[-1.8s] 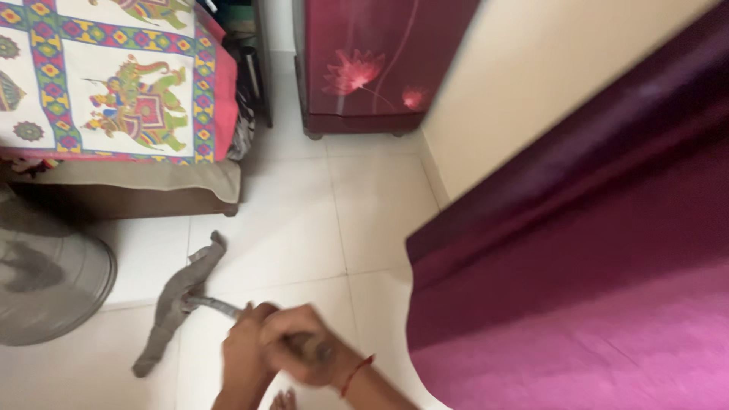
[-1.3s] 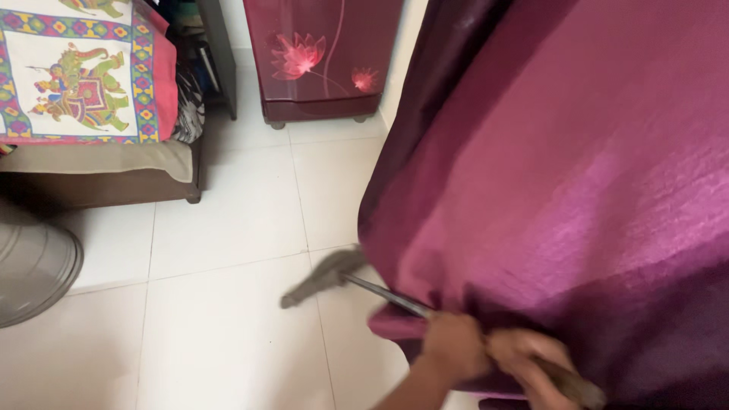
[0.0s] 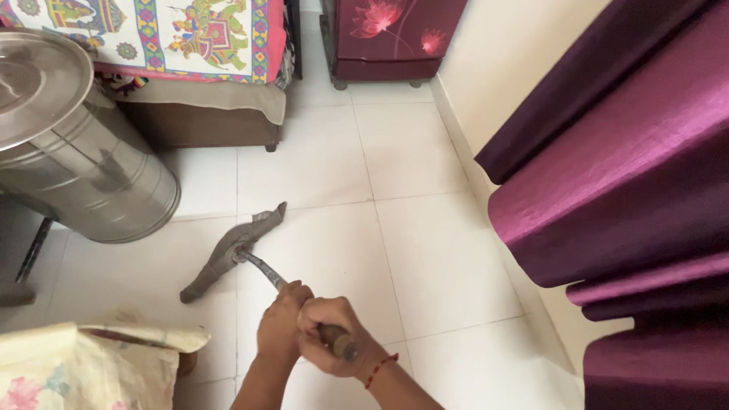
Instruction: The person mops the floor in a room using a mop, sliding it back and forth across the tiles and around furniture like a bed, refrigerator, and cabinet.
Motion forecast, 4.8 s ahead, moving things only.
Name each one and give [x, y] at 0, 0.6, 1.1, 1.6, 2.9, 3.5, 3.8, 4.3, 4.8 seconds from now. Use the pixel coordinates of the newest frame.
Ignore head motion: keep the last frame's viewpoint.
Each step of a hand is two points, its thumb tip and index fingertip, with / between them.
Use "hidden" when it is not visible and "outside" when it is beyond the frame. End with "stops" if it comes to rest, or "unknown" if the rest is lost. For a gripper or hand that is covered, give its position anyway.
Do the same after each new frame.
long-handled mop with gray cloth head: [259, 263] [492, 310] [589, 366] outside outside outside outside outside outside
left hand: [314, 306]/[311, 301] [620, 372]/[589, 357] outside outside outside outside outside outside outside
right hand: [303, 340]/[322, 341] [665, 379]/[647, 372] outside outside outside outside unknown

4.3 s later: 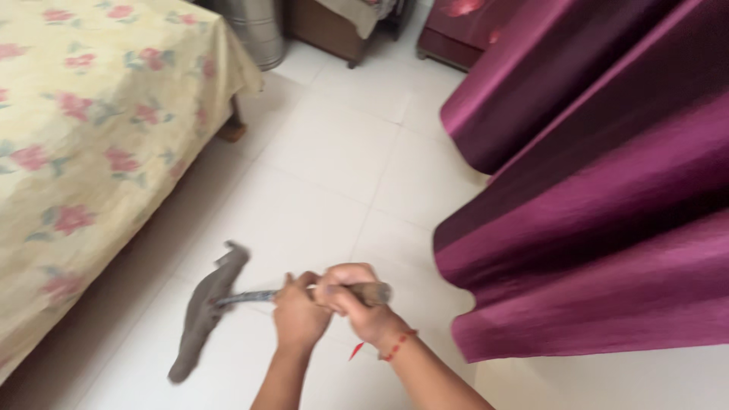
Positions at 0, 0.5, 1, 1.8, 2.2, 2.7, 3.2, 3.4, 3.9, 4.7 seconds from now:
long-handled mop with gray cloth head: [245, 297] [383, 212] [374, 127] [374, 43] [378, 13] [386, 9] [399, 4] [410, 9] outside [447, 8]
left hand: [337, 297]/[322, 285] [393, 269]/[393, 253] [416, 171]/[407, 153] [388, 70]/[382, 66] [392, 26]/[387, 32] [382, 40]/[382, 32] [417, 42]/[410, 47] [426, 51]/[420, 52] [428, 40]/[424, 41] [458, 45]/[454, 46]
right hand: [326, 291]/[333, 308] [404, 278]/[413, 272] [376, 180]/[376, 162] [366, 85]/[368, 73] [376, 53]/[376, 44] [396, 34]/[394, 29] [417, 4]/[419, 5] [435, 12]/[442, 18] outside/[440, 3] [470, 11]/[469, 12]

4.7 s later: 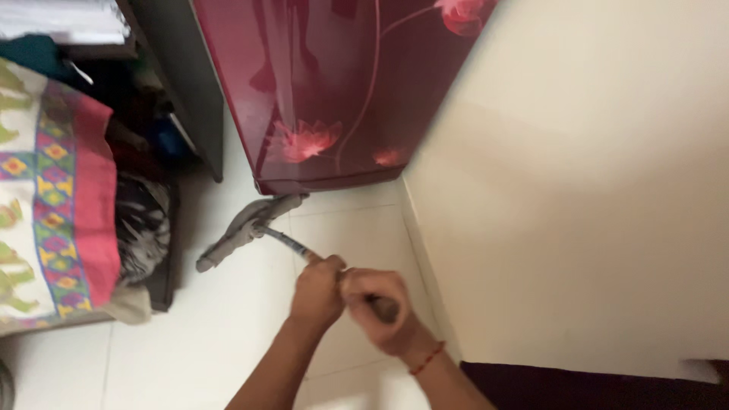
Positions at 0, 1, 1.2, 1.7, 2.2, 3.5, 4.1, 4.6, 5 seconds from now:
long-handled mop with gray cloth head: [282, 238] [213, 405] outside outside outside outside outside outside outside
left hand: [349, 275]/[341, 270] [342, 404]/[334, 399] outside outside outside outside outside outside outside
right hand: [350, 300]/[352, 307] outside outside outside outside outside outside outside outside

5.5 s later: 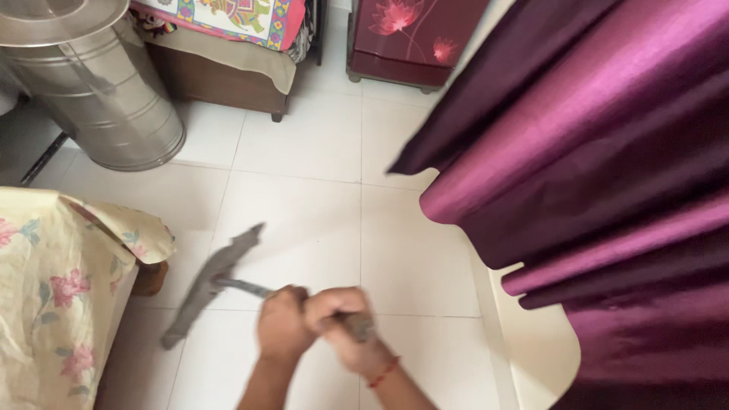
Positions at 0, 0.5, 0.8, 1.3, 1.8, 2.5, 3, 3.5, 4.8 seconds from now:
long-handled mop with gray cloth head: [239, 286] [256, 335] [385, 392] outside outside outside [324, 309] [404, 226] [413, 62]
left hand: [323, 309]/[309, 306] [329, 357]/[318, 349] outside outside outside outside [384, 325]/[383, 323] [415, 297]/[415, 274] [363, 143]/[358, 147]
right hand: [319, 320]/[326, 328] [342, 398]/[343, 406] outside outside outside outside [424, 340]/[429, 358] [430, 313]/[427, 321] [419, 91]/[419, 97]

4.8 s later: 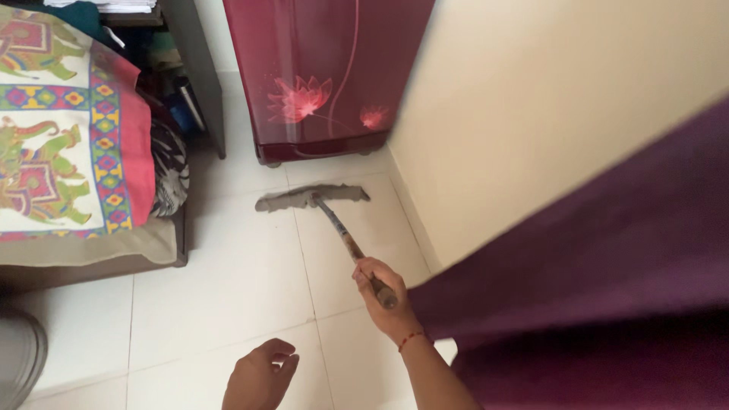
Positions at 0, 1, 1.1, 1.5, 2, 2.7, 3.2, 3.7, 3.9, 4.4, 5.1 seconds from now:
long-handled mop with gray cloth head: [336, 223] [363, 264] [367, 289] [362, 285] [382, 183] [364, 213] [237, 202] [294, 281] [352, 333] outside outside
left hand: [293, 357]/[288, 353] [408, 352]/[418, 321] [422, 387]/[432, 357] [402, 391]/[409, 385] [409, 248]/[414, 242] [435, 310]/[417, 298] [295, 283]/[291, 278] [371, 355]/[361, 348] outside outside outside
right hand: [357, 274]/[360, 281] [430, 345]/[431, 360] [440, 392]/[439, 409] outside [415, 244]/[417, 256] [446, 292]/[448, 314] [276, 277]/[277, 287] [370, 356]/[366, 362] outside outside outside

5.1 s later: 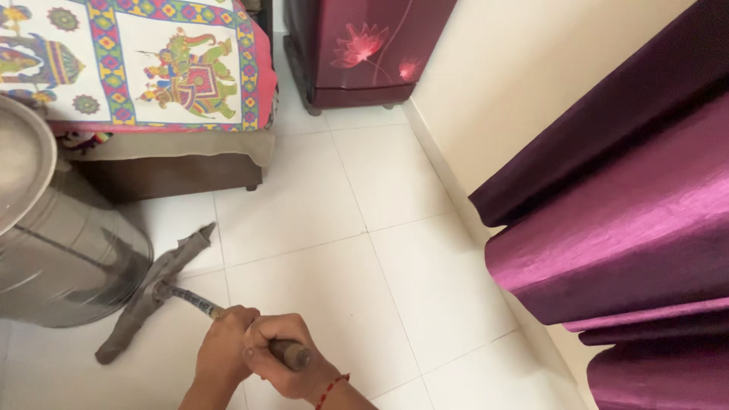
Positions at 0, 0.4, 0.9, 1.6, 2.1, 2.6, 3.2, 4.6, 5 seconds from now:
long-handled mop with gray cloth head: [188, 296] [302, 340] [488, 392] outside outside [565, 329] outside outside outside
left hand: [263, 338]/[255, 334] [397, 351]/[383, 350] outside outside [446, 386]/[432, 372] [656, 376]/[625, 355] outside outside outside
right hand: [252, 350]/[266, 360] [416, 363]/[412, 371] outside outside outside outside outside outside outside

